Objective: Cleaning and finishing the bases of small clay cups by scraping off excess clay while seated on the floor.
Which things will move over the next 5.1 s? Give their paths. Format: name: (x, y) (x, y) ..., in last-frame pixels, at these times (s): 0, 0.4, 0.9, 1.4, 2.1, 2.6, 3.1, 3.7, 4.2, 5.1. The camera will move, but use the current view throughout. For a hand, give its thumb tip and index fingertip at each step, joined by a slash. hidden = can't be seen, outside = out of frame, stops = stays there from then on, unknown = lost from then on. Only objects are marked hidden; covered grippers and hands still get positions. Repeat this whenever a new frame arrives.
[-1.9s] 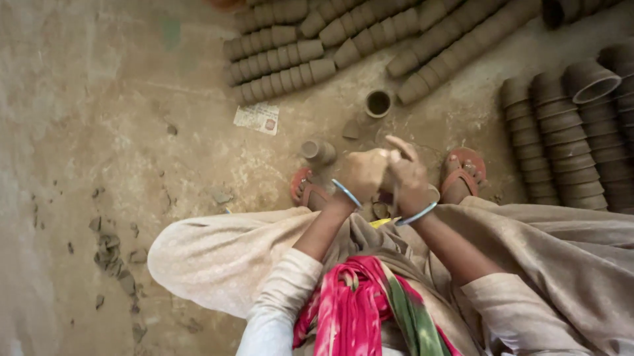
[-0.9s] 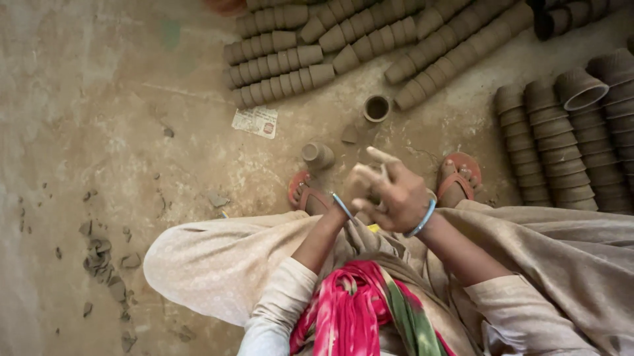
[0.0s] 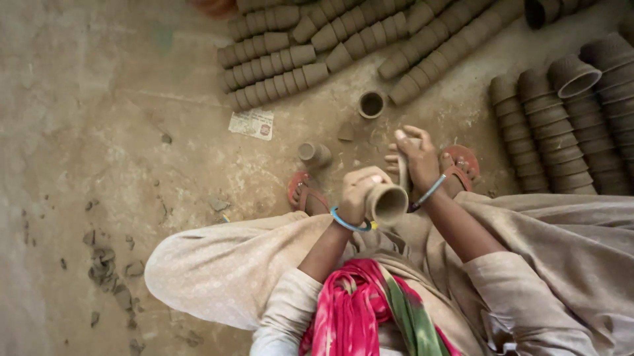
flat scraper: (403, 173) (405, 179) (406, 186) (409, 180) (424, 176) (421, 172) (426, 171) (406, 183) (401, 187) (393, 193)
small clay cup: (385, 202) (388, 201) (392, 201) (308, 157) (302, 162) stops
small clay cup: (371, 104) (371, 104) (371, 104) (371, 104) (364, 112) (361, 122) (365, 131) (355, 138) (347, 146) (360, 147)
left hand: (375, 180)/(384, 186) (372, 178)/(386, 171) (385, 184)/(385, 186) (316, 153)/(304, 144) (369, 132)/(349, 100) (366, 135)/(349, 115) (370, 143)/(356, 119) (351, 135)/(357, 130) (356, 139)/(341, 142) (351, 138)/(351, 130)
right hand: (396, 139)/(402, 124) (353, 226)/(353, 171) (389, 153)/(379, 146) (397, 144)/(402, 133) (423, 135)/(423, 119) (424, 131)/(426, 115) (431, 125)/(433, 109) (378, 162)/(384, 133) (407, 159)/(406, 135) (369, 161)/(372, 142)

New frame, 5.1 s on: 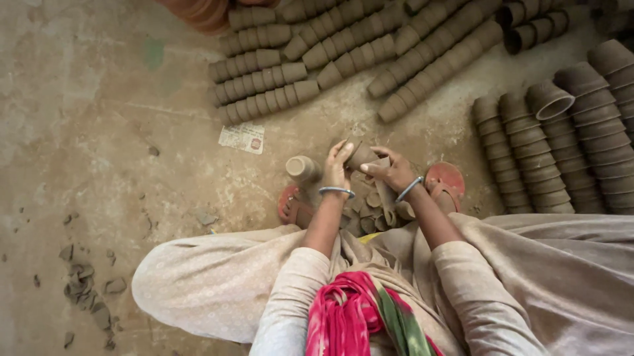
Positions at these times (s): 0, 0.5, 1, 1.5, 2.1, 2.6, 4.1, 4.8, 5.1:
flat scraper: (387, 203) (393, 201) (391, 206) (389, 214) (388, 228) (384, 226) hidden (407, 193) (410, 196)
small clay cup: (358, 155) (364, 158) (368, 158) (368, 156) (371, 170) (384, 163) (411, 198) (367, 172) (359, 164)
small clay cup: (371, 162) (378, 165) (374, 177) (376, 177) (373, 194) (386, 189) (398, 191) (398, 164) (396, 166)
small clay cup: hidden hidden hidden hidden (379, 206) (391, 199) (374, 173) hidden hidden
left hand: (348, 147)/(347, 140) (349, 144)/(353, 138) (372, 151)/(377, 126) (384, 158)/(369, 121) (373, 181)/(390, 123) (398, 177)/(385, 130) (420, 215)/(406, 186) (386, 190)/(377, 168) (379, 179)/(364, 154)
right hand: (365, 170)/(368, 152) (369, 169)/(378, 148) (371, 187)/(367, 180) (369, 188)/(375, 162) (370, 213)/(364, 194) (371, 201)/(370, 180) (404, 178)/(408, 174) (422, 151)/(417, 142) (391, 181)/(390, 161)

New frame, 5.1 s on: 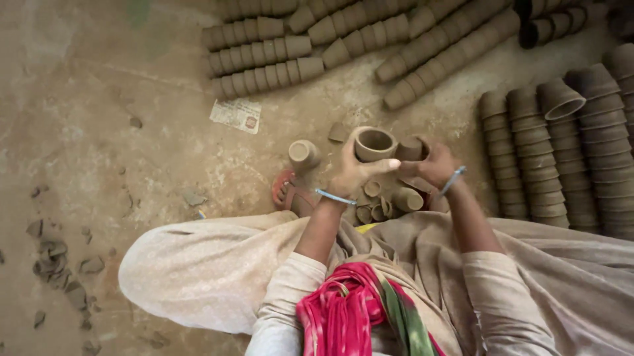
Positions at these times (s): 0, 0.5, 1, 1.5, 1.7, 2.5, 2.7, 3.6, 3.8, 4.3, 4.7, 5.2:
flat scraper: (418, 182) (422, 160) (425, 140) (376, 199) (381, 193) (404, 172) (391, 169) (398, 153) (399, 151) (387, 177) (405, 145) (399, 155)
small clay cup: (374, 146) (373, 148) (370, 154) (370, 185) (382, 192) (389, 184) (379, 177) (385, 184) (385, 189) (372, 181) (384, 195) (390, 196)
left hand: (394, 163)/(379, 135) (390, 156)/(377, 134) (360, 138)/(368, 141) (377, 165)/(386, 166) (386, 177)/(385, 175) (381, 157)/(379, 167) (368, 157)/(370, 158) (377, 163)/(378, 173) (374, 165)/(382, 175) (382, 171)/(385, 162) (377, 166)/(376, 177) (383, 171)/(385, 173)
right hand: (401, 166)/(400, 144) (397, 167)/(404, 146) (434, 145)/(444, 140) (362, 211)/(374, 161) (369, 216)/(373, 180) (386, 178)/(398, 147) (379, 170)/(385, 139) (386, 152)/(395, 129) (392, 139)/(389, 131) (359, 188)/(379, 139) (393, 143)/(393, 125) (382, 149)/(383, 131)

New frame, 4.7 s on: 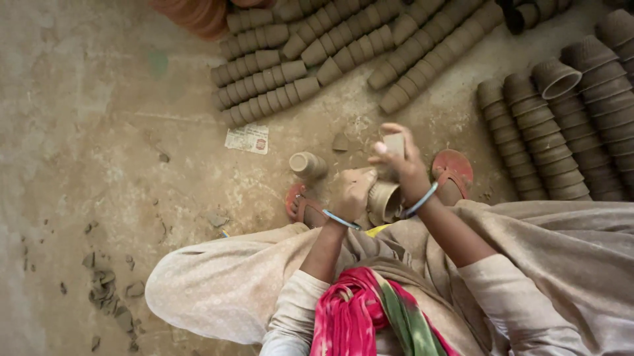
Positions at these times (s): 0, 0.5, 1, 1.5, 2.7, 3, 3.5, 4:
flat scraper: (394, 150) (391, 160) (366, 195) (460, 146) (483, 139) (435, 151) (401, 167) (392, 181)
small clay cup: (382, 201) (385, 202) (309, 145) (305, 156) (295, 159) stops
small clay cup: (406, 157) (406, 157) (406, 157) (406, 157) (401, 154) (392, 156) (391, 188) (388, 188)
left hand: (373, 174)/(374, 185) (376, 178)/(380, 180) (308, 141)/(298, 134) (311, 153)/(298, 140) (397, 161)/(392, 144) (376, 147)/(389, 143) (380, 169)/(383, 175) (384, 177)/(386, 182)
right hand: (380, 150)/(381, 133) (373, 157)/(374, 139) (353, 183)/(355, 170) (461, 121)/(464, 102) (480, 116)/(490, 96) (418, 145)/(440, 108) (386, 185)/(390, 160) (363, 195)/(372, 160)

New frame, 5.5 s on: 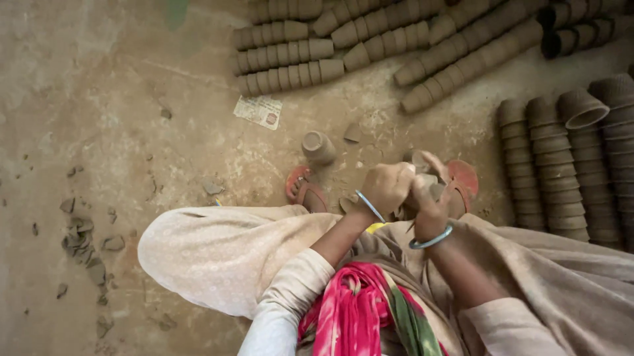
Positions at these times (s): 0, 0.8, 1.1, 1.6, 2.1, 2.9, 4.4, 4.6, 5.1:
flat scraper: (428, 178) (424, 169) (425, 171) (425, 173) (441, 193) (464, 181) (414, 184) (429, 170) (437, 162)
small clay cup: (418, 192) (417, 197) (400, 188) (425, 199) (395, 150) (372, 160) stops
small clay cup: hidden hidden hidden hidden (429, 164) (416, 174) (406, 188) (407, 191) (412, 204)
left hand: (412, 172)/(413, 176) (407, 178)/(409, 181) (410, 180)/(414, 184) (410, 176)/(417, 184) (390, 151)/(381, 139) (413, 177)/(417, 165) (407, 168)/(405, 175) (405, 177)/(404, 181) (408, 178)/(410, 188)
right hand: (400, 189)/(420, 158) (420, 155)/(409, 150) (394, 172)/(414, 142) (430, 152)/(413, 149) (461, 157)/(462, 151) (481, 151)/(490, 137) (411, 161)/(407, 152) (417, 155)/(413, 145) (424, 148)/(430, 135)

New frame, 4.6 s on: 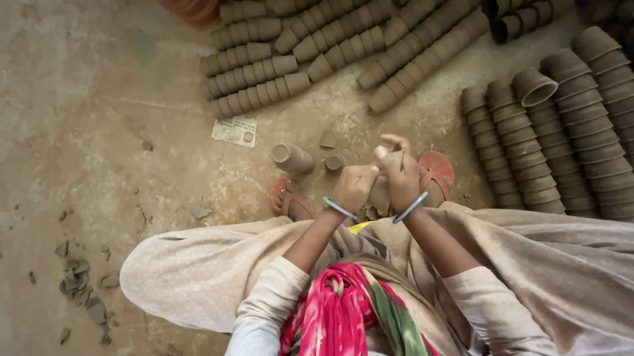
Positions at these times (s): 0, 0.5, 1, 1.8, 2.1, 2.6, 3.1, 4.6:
flat scraper: (394, 166) (401, 158) (401, 160) (400, 154) (400, 153) hidden hidden hidden
small clay cup: (377, 190) (383, 201) (386, 199) (360, 187) (384, 195) (366, 187) (364, 177) (381, 202)
left hand: (376, 176)/(376, 180) (378, 177)/(383, 186) (380, 176)/(380, 186) (380, 178)/(387, 167) (379, 179)/(385, 173) (381, 177)/(394, 162) (382, 181)/(376, 178) (394, 190)/(391, 180)
right hand: (379, 154)/(376, 144) (385, 146)/(390, 132) (378, 158)/(390, 128) (349, 185)/(365, 135) (379, 150)/(395, 116) (353, 178)/(374, 127) (354, 171)/(378, 119) (363, 211)/(363, 173)

